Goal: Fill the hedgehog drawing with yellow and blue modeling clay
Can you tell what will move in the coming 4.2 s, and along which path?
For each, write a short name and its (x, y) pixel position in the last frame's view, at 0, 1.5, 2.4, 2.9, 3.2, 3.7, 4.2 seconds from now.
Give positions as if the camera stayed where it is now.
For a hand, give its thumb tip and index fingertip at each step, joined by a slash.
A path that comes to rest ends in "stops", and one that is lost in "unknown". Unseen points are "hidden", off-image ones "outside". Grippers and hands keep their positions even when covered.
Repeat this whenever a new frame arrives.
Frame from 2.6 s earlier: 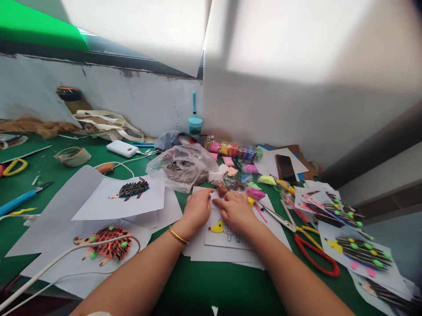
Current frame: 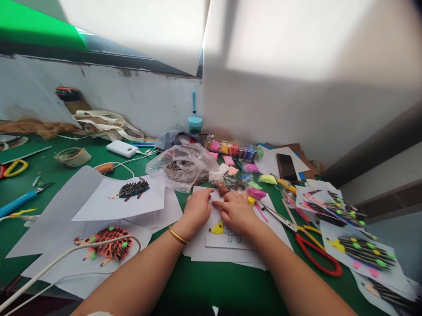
right hand: (223, 209)/(214, 203) (226, 205)/(220, 203) (222, 200)/(223, 203) stops

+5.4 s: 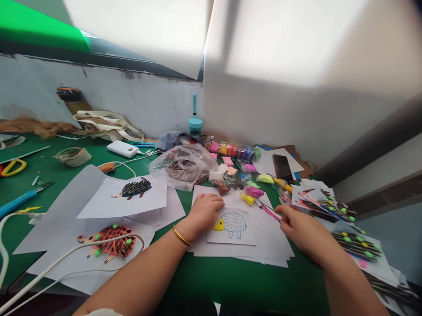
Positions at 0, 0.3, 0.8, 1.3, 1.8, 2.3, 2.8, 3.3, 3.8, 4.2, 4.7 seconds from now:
pink plastic modeling tool: (270, 213) (245, 200) (232, 203) (231, 200) (230, 204) (226, 204) (228, 205) (232, 203) (233, 204) (248, 204) (260, 211)
right hand: (283, 221)/(276, 217) (246, 206)/(243, 203) (233, 199)/(230, 201) (230, 198)/(227, 199) (229, 203)/(224, 205) (229, 206)/(224, 206) (229, 205)/(225, 206) (232, 202)/(227, 202) (233, 203)/(229, 205) (247, 202)/(239, 201) (272, 215)/(251, 205)

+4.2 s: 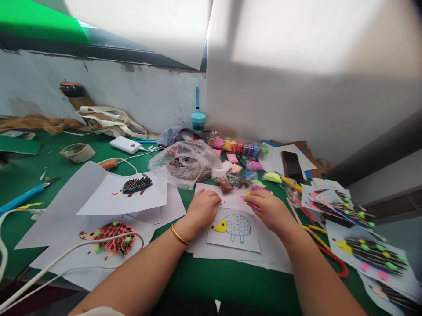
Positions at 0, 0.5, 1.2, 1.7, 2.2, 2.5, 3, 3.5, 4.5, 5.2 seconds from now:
pink plastic modeling tool: (252, 205) (265, 212) hidden hidden (258, 223) stops
left hand: (214, 204)/(222, 204) (214, 205)/(222, 205) (214, 205)/(221, 205) (214, 205)/(222, 204) (214, 205)/(223, 204) (205, 236)/(213, 236) (226, 279)/(231, 265) (225, 275)/(228, 266) stops
right hand: (251, 203)/(243, 200) (279, 217)/(256, 206) (239, 208)/(225, 202) (244, 207)/(228, 200) (240, 244)/(227, 230) (259, 244)/(256, 221) (253, 243)/(243, 223) (234, 248)/(222, 235) stops

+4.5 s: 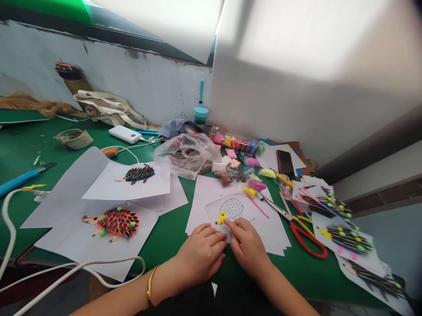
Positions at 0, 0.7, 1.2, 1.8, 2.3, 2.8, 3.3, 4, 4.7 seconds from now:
left hand: (224, 256)/(228, 248) (224, 255)/(228, 247) (224, 254)/(229, 247) (223, 255)/(228, 247) (224, 254)/(228, 247) (224, 253)/(228, 246) (223, 253)/(228, 247) (216, 242)/(223, 234) (219, 192)/(218, 190)
right hand: (234, 234)/(222, 221) (233, 234)/(222, 221) (231, 234)/(220, 223) (231, 234)/(220, 225) (232, 234)/(220, 224) (230, 234)/(220, 228) (231, 235)/(219, 224) (258, 223)/(250, 204) (253, 200)/(243, 194)

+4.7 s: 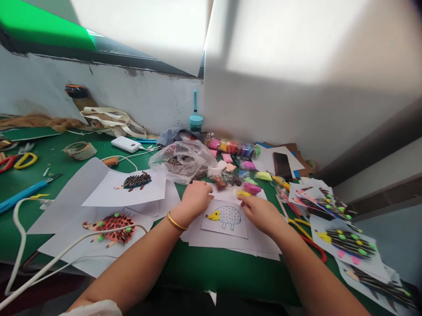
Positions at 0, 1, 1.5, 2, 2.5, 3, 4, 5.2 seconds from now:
small bag of magenta clay: (251, 188) (251, 188) (251, 188) (251, 188) (248, 185) (236, 186) (237, 184) (227, 195)
left hand: (212, 196)/(211, 195) (210, 202)/(211, 204) (211, 199)/(214, 200) (209, 199)/(217, 198) (211, 195)/(215, 195) (214, 194)/(215, 193) (212, 198)/(210, 199) (221, 193)/(220, 192)
right hand: (246, 203)/(237, 198) (247, 195)/(244, 194) (245, 195)/(246, 191) (244, 195)/(244, 191) (250, 187)/(251, 181) (236, 190)/(236, 182) (241, 188)/(235, 184) (227, 198)/(225, 199)

